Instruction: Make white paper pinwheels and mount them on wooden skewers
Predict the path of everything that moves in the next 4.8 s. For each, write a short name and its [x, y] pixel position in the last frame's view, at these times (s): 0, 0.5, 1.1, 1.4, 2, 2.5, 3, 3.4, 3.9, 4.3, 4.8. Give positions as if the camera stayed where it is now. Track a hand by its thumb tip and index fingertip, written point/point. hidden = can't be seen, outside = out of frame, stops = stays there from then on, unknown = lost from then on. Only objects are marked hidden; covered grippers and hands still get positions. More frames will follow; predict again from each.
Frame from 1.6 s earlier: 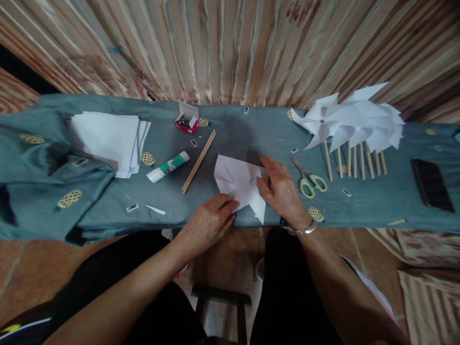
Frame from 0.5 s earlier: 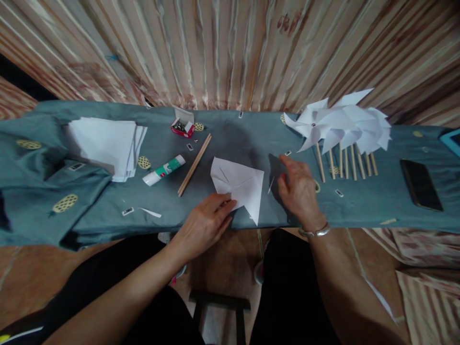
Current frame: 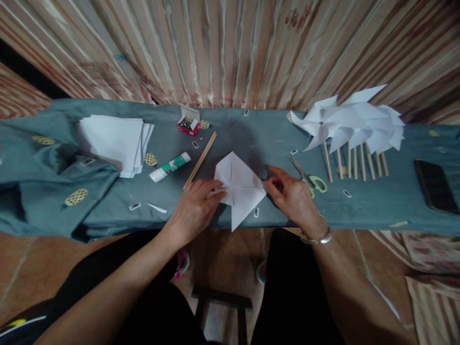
white paper pinwheel: [238, 188] [231, 185] [229, 184] [228, 183] [228, 183] [229, 183] [233, 183] [232, 184] [236, 192] [236, 190] [233, 188]
left hand: [217, 199]/[226, 195] [235, 225]/[240, 212] [220, 217]/[226, 212] [219, 216]/[226, 212] [220, 214]/[225, 213] [221, 215]/[225, 213] [222, 215]/[225, 213] [219, 215]/[225, 211] [220, 223]/[227, 218] [230, 229]/[243, 214] [228, 225]/[241, 212]
right hand: [267, 182]/[266, 168] [262, 196]/[250, 183] [254, 201]/[239, 191] [244, 200]/[230, 190] [245, 199]/[233, 192] [258, 208]/[245, 200] [275, 215]/[262, 211] [266, 213]/[255, 197] [261, 218]/[253, 217] [250, 210]/[246, 210] [240, 197]/[236, 199]

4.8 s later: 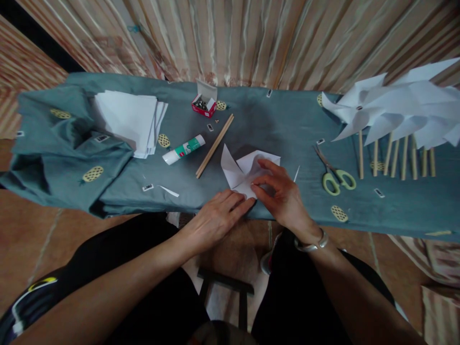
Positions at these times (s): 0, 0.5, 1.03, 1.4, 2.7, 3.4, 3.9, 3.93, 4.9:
white paper pinwheel: [248, 175] [246, 175] [246, 175] [246, 175] [250, 174] [248, 173] [252, 177] [252, 177] [262, 185]
left hand: [241, 214]/[255, 202] [240, 213]/[254, 199] [240, 212]/[252, 198] [241, 212]/[253, 199] [241, 209]/[252, 200] [242, 207]/[249, 202] [239, 206]/[250, 198] [238, 206]/[250, 198] [240, 182]/[251, 178]
right hand: [255, 185]/[250, 187] [253, 183]/[250, 185] [253, 182]/[249, 184] [252, 182]/[250, 183] [251, 187]/[241, 183] [253, 188]/[241, 182] [270, 163]/[265, 145] [271, 163]/[266, 146] [293, 197]/[290, 186]

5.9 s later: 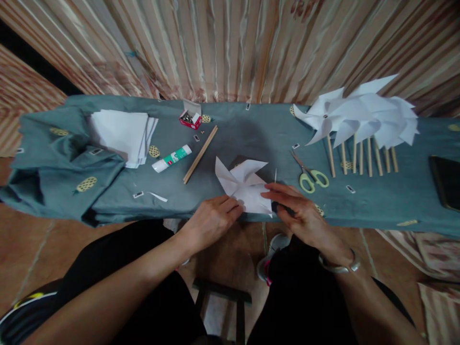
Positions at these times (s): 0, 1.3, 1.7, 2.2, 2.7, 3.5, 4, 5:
left hand: [237, 213]/[240, 211] [241, 213]/[247, 209] [242, 213]/[247, 209] [239, 212]/[241, 212] [240, 214]/[243, 213] [238, 217]/[250, 206] stops
right hand: [278, 207]/[259, 198] [272, 221]/[262, 219] [275, 220]/[264, 205] [269, 220]/[264, 207] [265, 206]/[259, 208] [246, 192]/[243, 193] [246, 192]/[244, 185] [250, 194]/[236, 191]

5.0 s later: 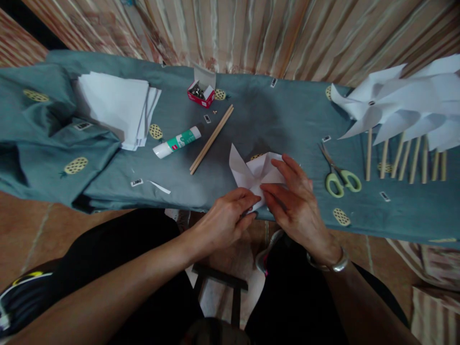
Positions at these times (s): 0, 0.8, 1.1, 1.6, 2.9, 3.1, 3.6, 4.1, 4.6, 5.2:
white paper pinwheel: [257, 178] [257, 179] [257, 179] [255, 180] [260, 175] [259, 174] [258, 168] [261, 166] [259, 165] [257, 158]
left hand: [255, 213]/[266, 204] [255, 213]/[265, 205] [254, 213]/[266, 204] [234, 190]/[232, 178] [242, 149]/[258, 163] [251, 160]/[255, 165] [268, 176]/[260, 164] [267, 174]/[262, 166] [262, 166]/[254, 159] [259, 160]/[253, 154]
right hand: [269, 194]/[253, 189] [269, 195]/[250, 186] [268, 195]/[248, 184] [265, 203]/[251, 185] [246, 210]/[259, 177] [241, 216]/[259, 177] [244, 221]/[258, 172] [256, 226]/[265, 173] [271, 209]/[288, 162] [287, 202]/[281, 179]

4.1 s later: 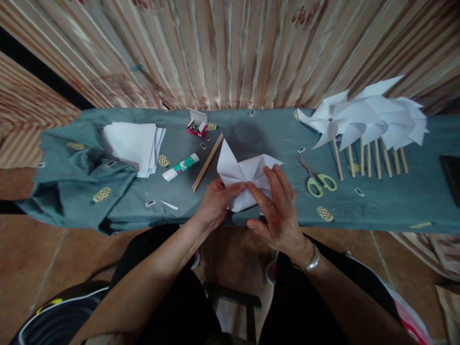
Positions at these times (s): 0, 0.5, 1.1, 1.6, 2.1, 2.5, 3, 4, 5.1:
white paper pinwheel: [246, 179] [247, 179] [244, 174] [248, 177] [253, 179] [252, 179] [252, 180] stops
left hand: [251, 185]/[249, 179] [247, 179]/[243, 175] [245, 175]/[242, 171] [248, 179]/[244, 174] [255, 182]/[251, 178] [254, 184]/[251, 178] stops
right hand: [247, 225]/[248, 184] [257, 211]/[262, 175] [272, 205]/[259, 187] [260, 209]/[252, 206] [261, 192]/[257, 191] [261, 189]/[258, 191] [260, 189]/[257, 192] [264, 189]/[264, 191] [273, 193]/[269, 177]

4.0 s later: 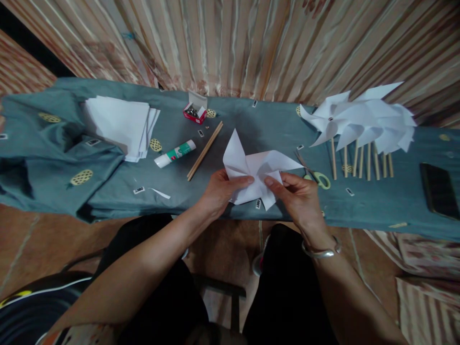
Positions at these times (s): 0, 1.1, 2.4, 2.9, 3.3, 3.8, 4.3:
right hand: [264, 181]/[263, 184] [272, 187]/[271, 169] [270, 189]/[260, 179] [267, 189]/[258, 180] [267, 190]/[257, 180] [266, 191]/[253, 180] [260, 192]/[250, 180]

